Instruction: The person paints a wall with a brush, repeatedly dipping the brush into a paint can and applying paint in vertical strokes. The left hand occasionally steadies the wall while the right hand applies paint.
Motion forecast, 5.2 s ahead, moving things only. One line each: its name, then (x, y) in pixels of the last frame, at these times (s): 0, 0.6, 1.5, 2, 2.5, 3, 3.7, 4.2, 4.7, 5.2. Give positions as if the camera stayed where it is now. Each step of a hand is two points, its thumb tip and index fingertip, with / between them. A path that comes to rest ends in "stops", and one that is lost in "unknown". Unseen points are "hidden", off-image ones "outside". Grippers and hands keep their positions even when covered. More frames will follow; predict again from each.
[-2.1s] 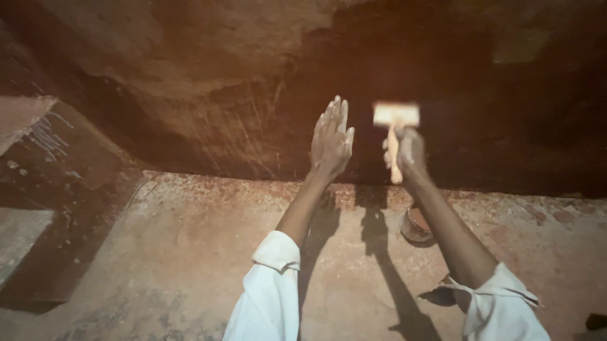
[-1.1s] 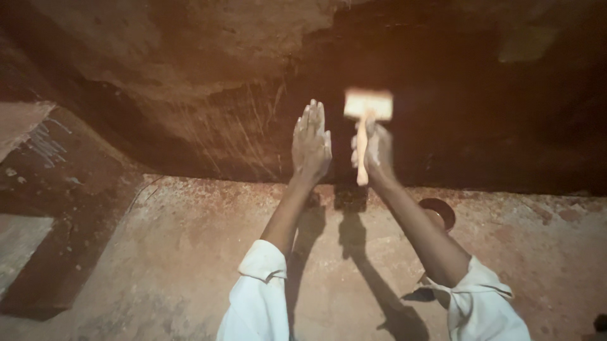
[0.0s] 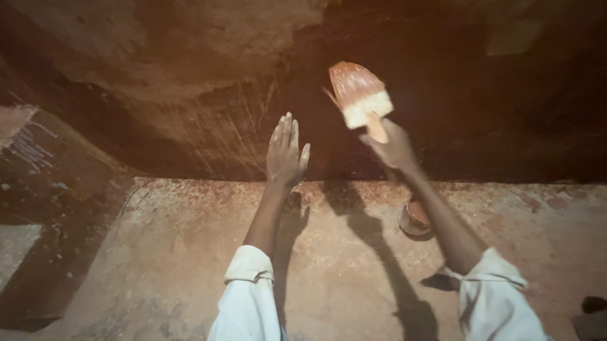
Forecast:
wide wooden-handled paintbrush: (368, 109) (465, 209) (434, 204) (432, 205) (460, 207) (472, 209) (474, 208) (447, 133) (365, 95) (456, 91)
left hand: (308, 144)/(292, 118) (311, 165)/(303, 148) (310, 173)/(306, 154) (341, 158)/(333, 130) (332, 161)/(322, 135) (324, 165)/(313, 141) (321, 166)/(310, 140) (330, 131)/(310, 104) (323, 142)/(303, 118) (317, 145)/(297, 122)
right hand: (362, 135)/(368, 127) (464, 218)/(479, 213) (435, 206)/(440, 192) (437, 210)/(446, 200) (469, 213)/(472, 203) (478, 208)/(487, 201) (482, 214)/(488, 205) (441, 149)/(437, 154) (368, 109)/(355, 117) (452, 100)/(439, 106)

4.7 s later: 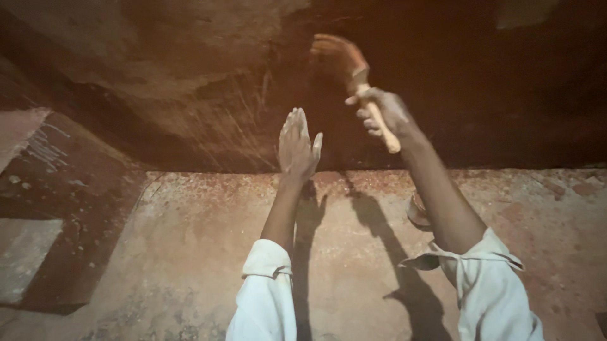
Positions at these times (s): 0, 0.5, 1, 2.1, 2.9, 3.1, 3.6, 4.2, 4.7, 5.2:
wide wooden-handled paintbrush: (358, 81) (458, 72) (454, 70) (437, 93) (393, 180) (398, 134) (467, 12) (384, 136) (403, 108) (436, 9)
left hand: (319, 133)/(297, 109) (314, 136)/(293, 113) (337, 136)/(317, 110) (332, 136)/(312, 111) (349, 128)/(329, 100) (346, 130)/(327, 103) (332, 131)/(312, 109) (333, 133)/(314, 112) (329, 144)/(314, 121) (336, 142)/(324, 115)
right hand: (361, 97)/(350, 106) (453, 82)/(440, 89) (433, 99)/(440, 101) (425, 108)/(434, 116) (385, 173)/(386, 173) (394, 136)/(387, 131) (430, 68)/(462, 31) (392, 167)/(389, 143) (404, 126)/(406, 115) (410, 76)/(437, 23)

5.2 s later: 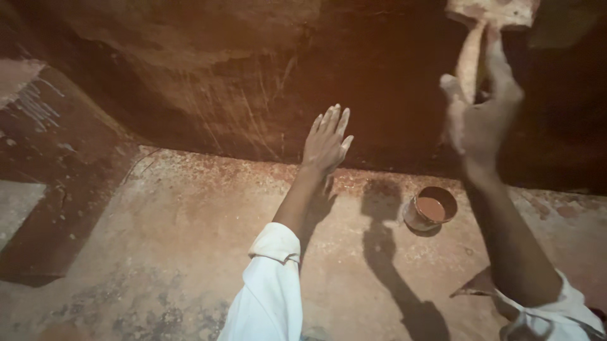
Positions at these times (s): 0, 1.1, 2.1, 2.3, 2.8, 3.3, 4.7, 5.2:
wide wooden-handled paintbrush: (490, 15) (397, 120) (375, 50) (356, 87) (330, 166) (347, 62) (382, 146) (431, 19)
left hand: (352, 137)/(344, 109) (338, 132)/(327, 106) (321, 125)/(309, 103) (318, 125)/(306, 107) (315, 124)/(301, 106) (309, 126)/(294, 108) (335, 128)/(321, 107) (333, 127)/(315, 98)
right hand: (449, 78)/(489, 30) (395, 137)/(396, 121) (360, 110)/(372, 64) (357, 144)/(356, 103) (336, 180)/(335, 166) (347, 115)/(355, 80) (386, 146)/(377, 153) (429, 38)/(411, 50)

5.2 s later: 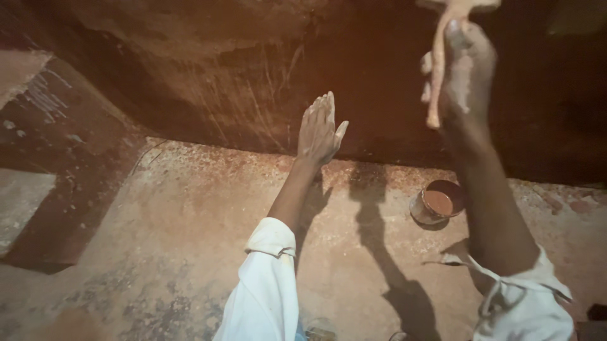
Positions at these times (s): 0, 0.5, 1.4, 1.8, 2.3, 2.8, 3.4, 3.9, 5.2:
wide wooden-handled paintbrush: (457, 9) (375, 148) (355, 140) (351, 129) (334, 117) (411, 96) (403, 105) (348, 110) (408, 105)
left hand: (347, 122)/(328, 92) (339, 119)/(320, 93) (346, 172)/(351, 174) (363, 135)/(368, 157) (350, 113)/(357, 127) (431, 105)/(430, 125) (416, 123)/(414, 130) (372, 135)/(372, 125) (417, 128)/(411, 135)
right hand: (455, 31)/(434, 43) (380, 146)/(370, 152) (360, 142)/(352, 155) (367, 137)/(356, 154) (402, 108)/(411, 118) (506, 116)/(496, 131) (533, 113)/(512, 128) (477, 101)/(475, 106) (487, 102)/(490, 105)

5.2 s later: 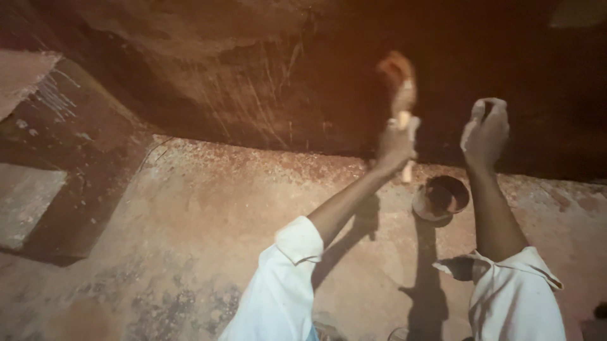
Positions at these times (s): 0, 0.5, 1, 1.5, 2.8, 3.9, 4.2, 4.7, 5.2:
wide wooden-handled paintbrush: (404, 101) (393, 104) (362, 99) (427, 111) (412, 123) (452, 127) (570, 18) (423, 110) (427, 94)
left hand: (414, 124)/(408, 131) (407, 122)/(406, 126) (379, 122)/(379, 118) (431, 129)/(425, 133) (410, 142)/(411, 137) (377, 112)/(366, 76) (371, 107)/(359, 73) (384, 110)/(375, 75) (380, 108)/(371, 72)
right hand: (483, 97)/(486, 101) (493, 100)/(491, 106) (485, 93)/(485, 98) (499, 99)/(497, 105) (425, 131)/(402, 138) (447, 122)/(442, 114) (543, 60)/(545, 50) (411, 118)/(426, 134) (423, 101)/(420, 112)

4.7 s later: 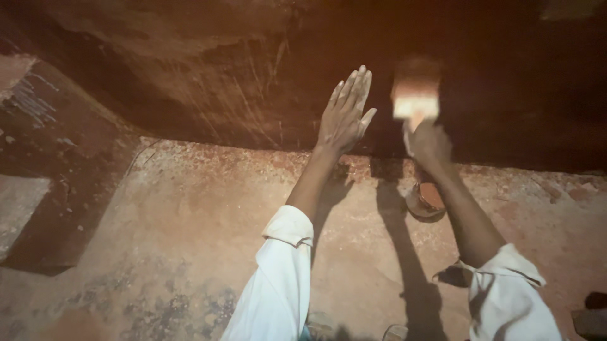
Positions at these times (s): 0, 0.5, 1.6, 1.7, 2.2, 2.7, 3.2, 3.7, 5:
wide wooden-handled paintbrush: (415, 107) (419, 91) (364, 67) (363, 39) (325, 130) (323, 44) (342, 126) (474, 106) (377, 119)
left hand: (376, 109)/(366, 73) (372, 107)/(361, 70) (328, 100)/(313, 68) (318, 101)/(303, 71) (296, 102)/(276, 74) (289, 104)/(270, 78) (306, 103)/(288, 74) (328, 100)/(310, 71) (316, 98)/(296, 70)
right hand: (404, 117)/(419, 132) (415, 99)/(412, 110) (351, 82)/(352, 94) (348, 62)/(353, 75) (316, 131)/(317, 139) (309, 76)/(322, 82) (342, 146)/(343, 151) (443, 110)/(445, 115) (374, 132)/(372, 132)

